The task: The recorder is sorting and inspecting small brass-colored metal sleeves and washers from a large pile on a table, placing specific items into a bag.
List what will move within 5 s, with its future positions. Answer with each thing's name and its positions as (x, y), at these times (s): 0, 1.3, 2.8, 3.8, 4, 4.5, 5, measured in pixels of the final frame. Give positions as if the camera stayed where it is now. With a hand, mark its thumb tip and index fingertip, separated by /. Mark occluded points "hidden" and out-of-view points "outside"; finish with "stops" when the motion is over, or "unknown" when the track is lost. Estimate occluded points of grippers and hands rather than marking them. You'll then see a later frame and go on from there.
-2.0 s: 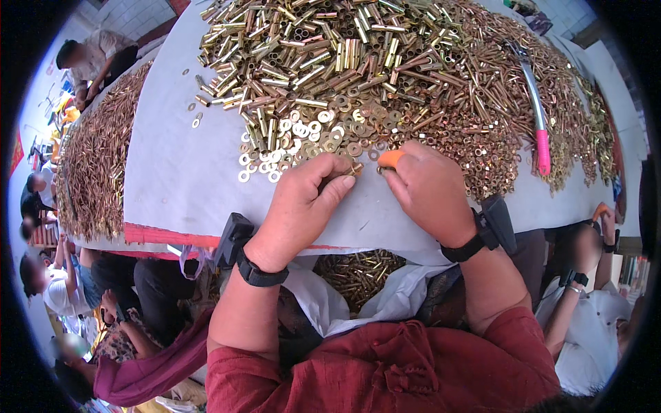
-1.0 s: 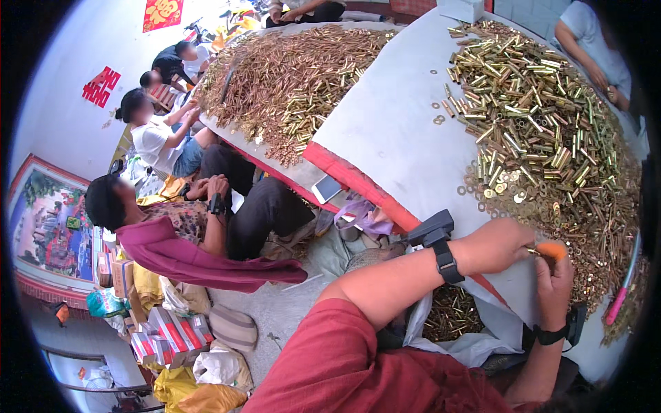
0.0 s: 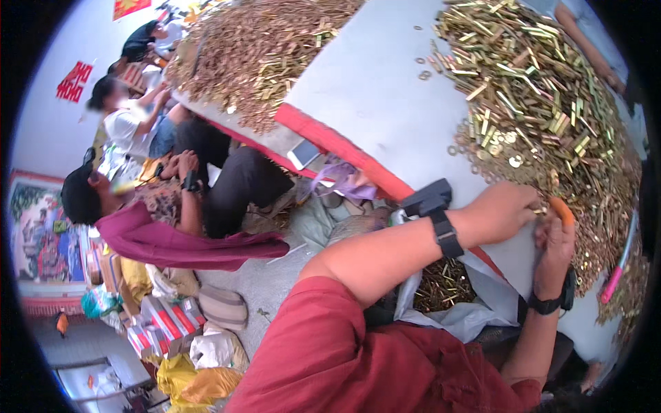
bunch of brass sleeves: hidden hidden hidden hidden hidden (510, 194) (509, 207)
left hand: (531, 216)/(528, 208) (480, 131)/(473, 104) (430, 83)/(436, 86) (421, 94)/(423, 69) (435, 109)/(448, 88) (528, 199)/(523, 149) (516, 219)/(519, 155)
right hand: (556, 216)/(549, 203) (528, 217)/(524, 205) (528, 216)/(527, 205) (524, 217)/(524, 206) (524, 217)/(522, 206) (507, 225)/(532, 192) (499, 231)/(521, 195)

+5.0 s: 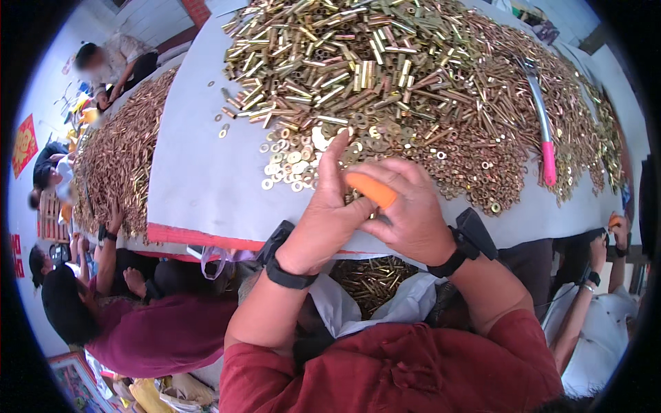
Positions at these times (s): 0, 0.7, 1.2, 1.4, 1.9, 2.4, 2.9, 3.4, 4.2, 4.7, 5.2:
bunch of brass sleeves: (356, 196) (350, 199) (352, 181) (351, 181) (336, 180) (343, 188) (316, 174) (326, 167) (363, 185) (331, 178) (331, 177)
brass threaded bolt: hidden hidden hidden (430, 141) (416, 160) (376, 180) (346, 185) (361, 183) (384, 181) hidden hidden
left hand: (370, 202)/(343, 138) (371, 200)/(372, 170) (367, 185)/(372, 173) (366, 185)/(372, 169) (351, 185)/(351, 175) (346, 186)/(352, 174) (341, 174)/(339, 152) (346, 167)/(341, 163) (376, 193)/(369, 179) (349, 182)/(347, 177) (353, 180)/(347, 178)
right hand: (364, 222)/(357, 179) (360, 230)/(352, 187) (449, 140)/(449, 127) (448, 144)/(450, 135) (424, 169)/(423, 162) (399, 190)/(402, 182) (361, 202)/(357, 174) (373, 205)/(369, 186) (392, 185)/(389, 170) (416, 156)/(413, 137) (400, 185)/(399, 170)

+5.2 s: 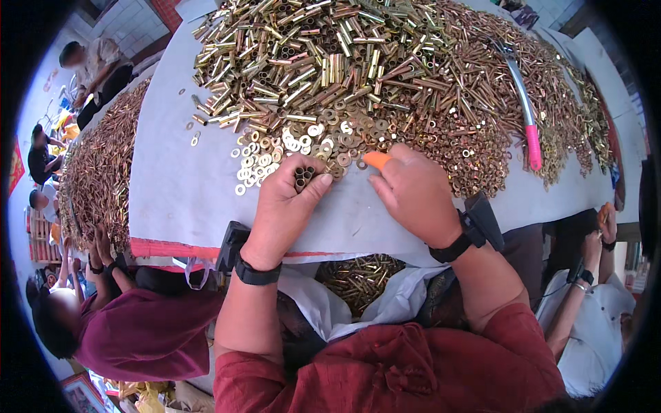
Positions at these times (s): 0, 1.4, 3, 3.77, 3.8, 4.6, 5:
bunch of brass sleeves: (305, 178) (325, 186) (321, 188) (313, 183) (313, 182) (314, 179) (312, 174)
left hand: (327, 179)/(321, 177) (341, 190)/(336, 181) (341, 192)/(336, 182) (338, 184)/(328, 183) (339, 184)/(330, 184) (340, 181)/(328, 178) (336, 173)/(337, 167)
right hand: (377, 180)/(376, 165) (380, 183)/(383, 170) (371, 184)/(364, 181) (417, 128)/(409, 119) (417, 133)/(409, 124) (404, 144)/(401, 133) (354, 173)/(346, 155)

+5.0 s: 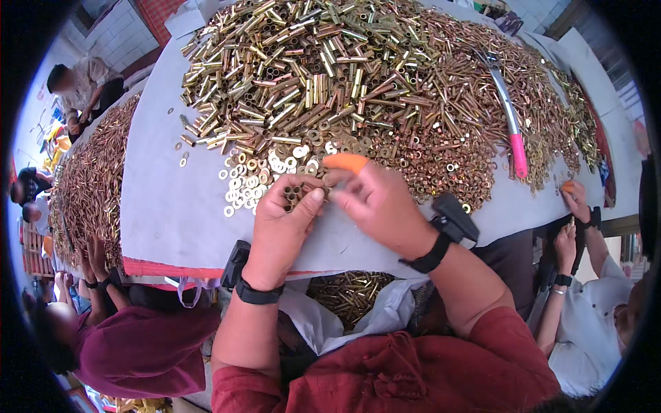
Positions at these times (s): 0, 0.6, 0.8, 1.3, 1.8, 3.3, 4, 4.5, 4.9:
bunch of brass sleeves: (296, 195) (289, 192) (297, 188) (275, 189) (269, 193) (309, 212) (299, 203) (317, 213) (321, 216)
brass threaded bolt: hidden hidden (373, 152) (335, 196) (317, 196) (331, 206) (321, 196) (339, 209) (337, 214)
small brass nut: hidden hidden hidden hidden hidden hidden (365, 194) (347, 207) (343, 212)
left hand: (320, 193)/(321, 187) (308, 183)/(314, 177) (312, 185)/(316, 167) (286, 184)/(294, 171) (278, 184)/(280, 173) (325, 213)/(323, 204) (317, 209)/(313, 204) (329, 220)/(326, 209) (332, 224)/(328, 214)
right hand: (338, 193)/(330, 175) (403, 136)/(405, 125) (384, 155)/(377, 140) (341, 205)/(332, 191) (327, 210)/(326, 183) (344, 207)/(338, 190) (369, 204)/(374, 191) (349, 217)/(345, 199) (352, 213)/(351, 199)

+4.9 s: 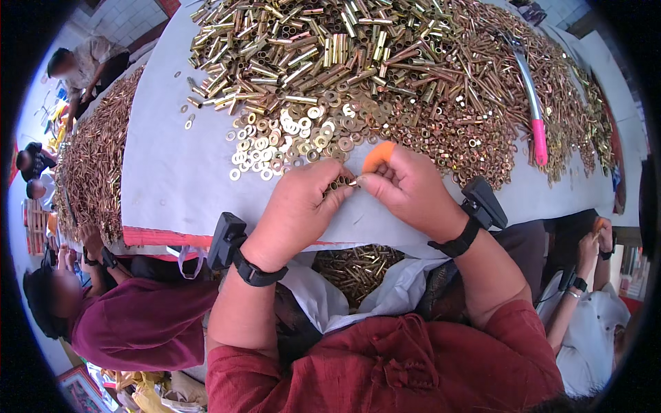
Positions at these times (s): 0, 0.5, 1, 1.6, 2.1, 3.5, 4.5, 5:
bunch of brass sleeves: (336, 184) (337, 181) (332, 177) (336, 182) (330, 176) (337, 190) (325, 164) (293, 151)
brass threaded bolt: hidden hidden hidden hidden hidden hidden (390, 126) (346, 157)
small brass nut: (359, 181) (361, 177) (362, 173) (361, 170) (360, 167) hidden hidden hidden
left hand: (347, 192)/(343, 182) (348, 189)/(343, 178) (348, 186)/(346, 174) (350, 189)/(347, 175) (345, 178)/(341, 171) (358, 200)/(361, 191) (341, 169)/(339, 162) (305, 144)/(306, 140)
right hand: (369, 182)/(368, 167) (361, 175)/(372, 167) (367, 164)/(358, 162) (365, 179)/(374, 168) (370, 160)/(366, 158) (430, 112)/(428, 88) (402, 118)/(398, 99) (361, 157)/(357, 141)

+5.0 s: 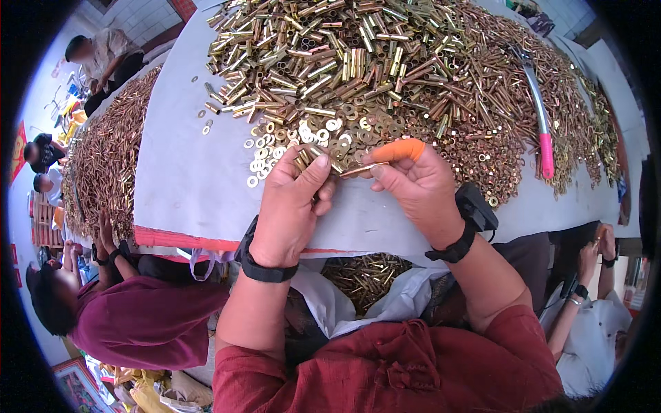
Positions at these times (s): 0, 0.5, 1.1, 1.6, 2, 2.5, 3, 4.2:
bunch of brass sleeves: (312, 161) (308, 161) (299, 165) (300, 165) (306, 177) (317, 185) (323, 189) (326, 180)
brass threaded bolt: (362, 168) (365, 158) (316, 168) (313, 152) (325, 167) (336, 176) (345, 180) (346, 175)
left hand: (324, 154)/(324, 151) (325, 154)/(325, 150) (298, 148)/(304, 144) (314, 159)/(318, 159) (323, 176)/(325, 174) (333, 191)/(329, 181) (336, 192)/(331, 185) (341, 185)/(340, 183)
right hand: (377, 168)/(373, 153) (385, 156)/(383, 145) (352, 188)/(348, 161) (342, 196)/(350, 185) (351, 200)/(358, 191) (359, 186)/(360, 179) (360, 182)/(363, 173) (461, 128)/(467, 111)

